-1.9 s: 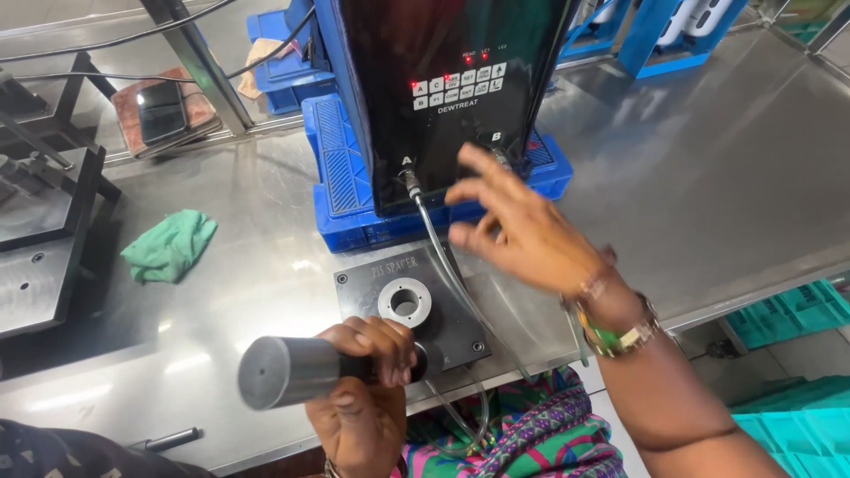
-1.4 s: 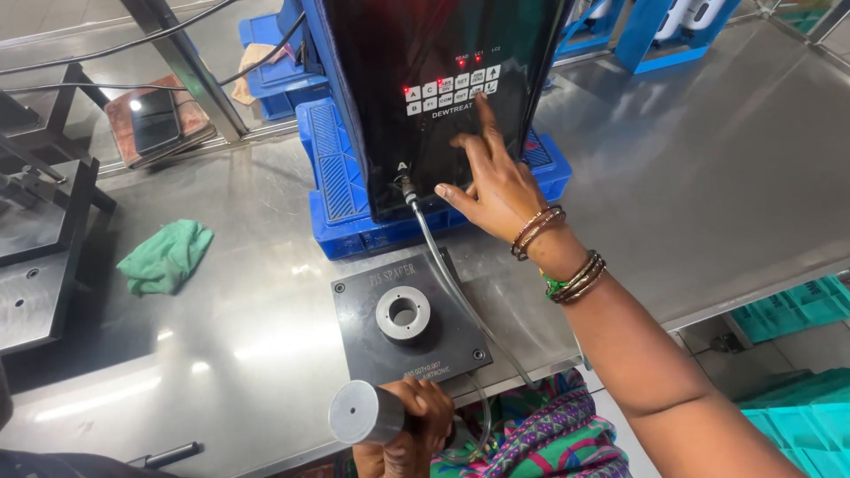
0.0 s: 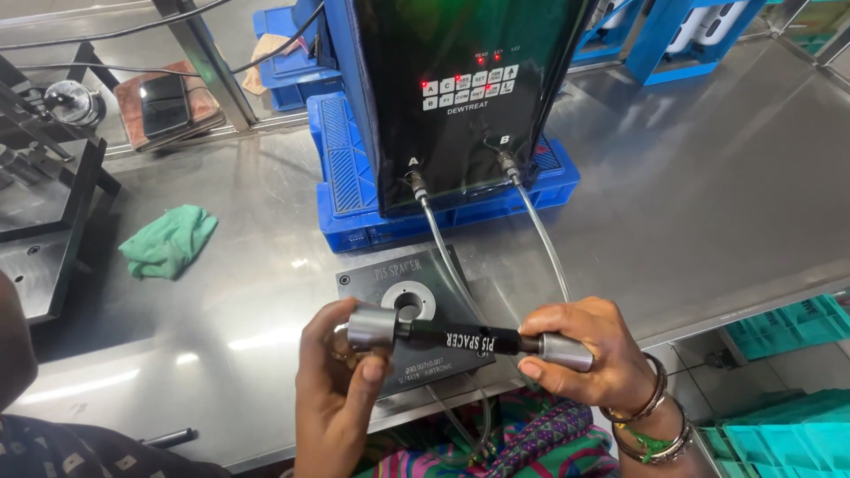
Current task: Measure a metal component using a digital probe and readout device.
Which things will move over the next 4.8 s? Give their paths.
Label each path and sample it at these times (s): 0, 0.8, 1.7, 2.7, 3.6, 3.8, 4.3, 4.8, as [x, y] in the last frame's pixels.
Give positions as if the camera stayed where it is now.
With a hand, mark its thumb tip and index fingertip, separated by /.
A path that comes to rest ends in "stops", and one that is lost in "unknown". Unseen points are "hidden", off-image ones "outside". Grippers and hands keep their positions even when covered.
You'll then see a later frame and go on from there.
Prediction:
black-handled steel plug gauge: [465, 340] [392, 256] [357, 242] stops
left hand: [379, 355]/[360, 311] [409, 280]/[402, 272] [379, 261]/[383, 271] [376, 266]/[379, 274] stops
right hand: [526, 366]/[529, 335] [500, 196]/[510, 178] [496, 208]/[492, 150] [488, 195]/[480, 135] [486, 207]/[480, 147] [484, 207]/[476, 146] stops

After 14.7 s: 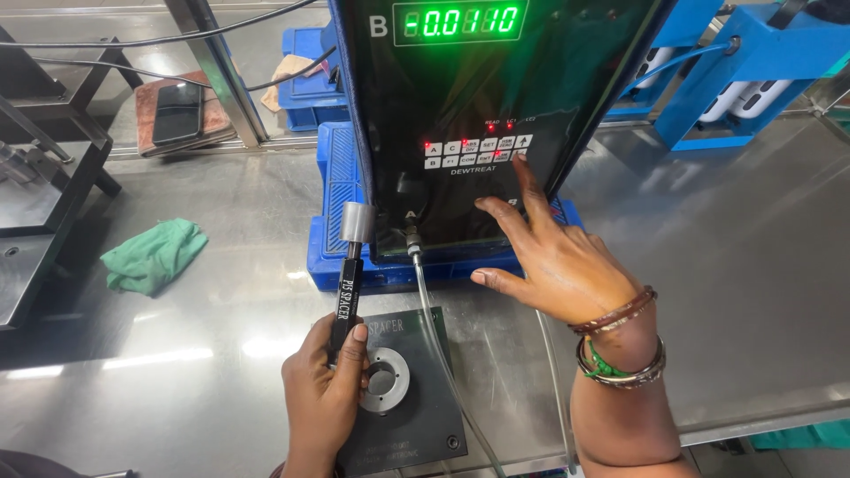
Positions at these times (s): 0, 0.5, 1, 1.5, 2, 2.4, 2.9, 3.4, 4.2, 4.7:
right hand: [479, 277]/[487, 202] [480, 277]/[485, 204] [479, 275]/[485, 201] [479, 277]/[484, 202] [479, 276]/[484, 202] [479, 277]/[483, 204] [478, 278]/[481, 203] [475, 269]/[482, 190] [408, 299]/[399, 223] [415, 294]/[408, 218]

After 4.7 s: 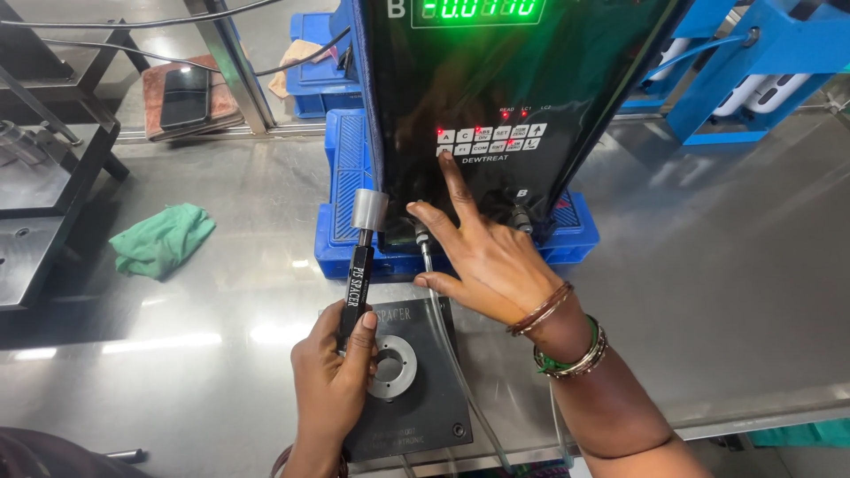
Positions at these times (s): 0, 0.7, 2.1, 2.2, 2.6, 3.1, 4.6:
right hand: [422, 281]/[416, 204] [479, 271]/[485, 196] [493, 263]/[497, 185] [492, 259]/[499, 181] [493, 257]/[499, 182] [493, 259]/[498, 180] [508, 259]/[508, 178]

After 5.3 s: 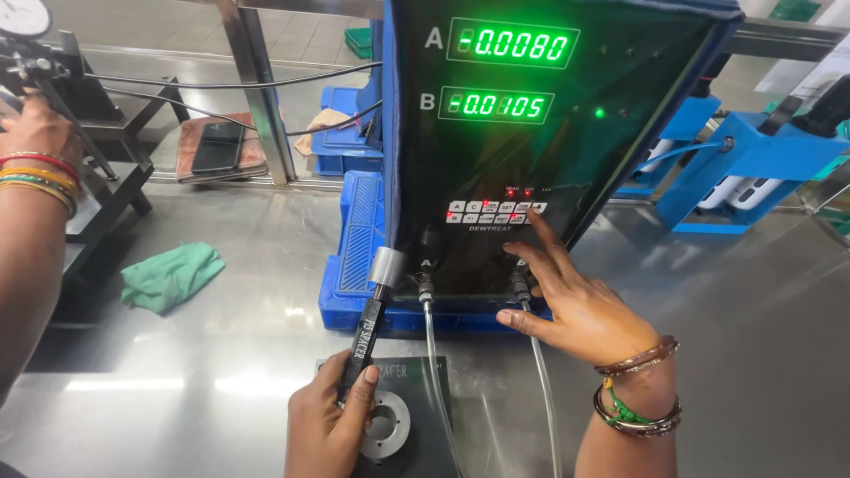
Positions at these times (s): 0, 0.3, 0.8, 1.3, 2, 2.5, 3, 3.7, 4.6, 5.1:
black-handled steel plug gauge: [364, 340] [365, 340] [366, 342] [364, 342] [365, 341] [368, 343] [468, 435] outside [410, 384] [410, 392]
left hand: [372, 367]/[366, 352] [374, 369]/[368, 354] [375, 367]/[369, 357] [374, 367]/[368, 357] [375, 368]/[370, 359] [380, 373]/[371, 357] [439, 469]/[423, 427] outside/[424, 477] [421, 412]/[408, 386] [421, 417]/[409, 391]
right hand: [495, 320]/[502, 247] [495, 320]/[502, 248] [495, 319]/[500, 246] [492, 319]/[499, 246] [494, 324]/[500, 252] [487, 356]/[482, 273] [508, 412]/[550, 391] outside [393, 363]/[417, 330] [391, 370]/[410, 336]

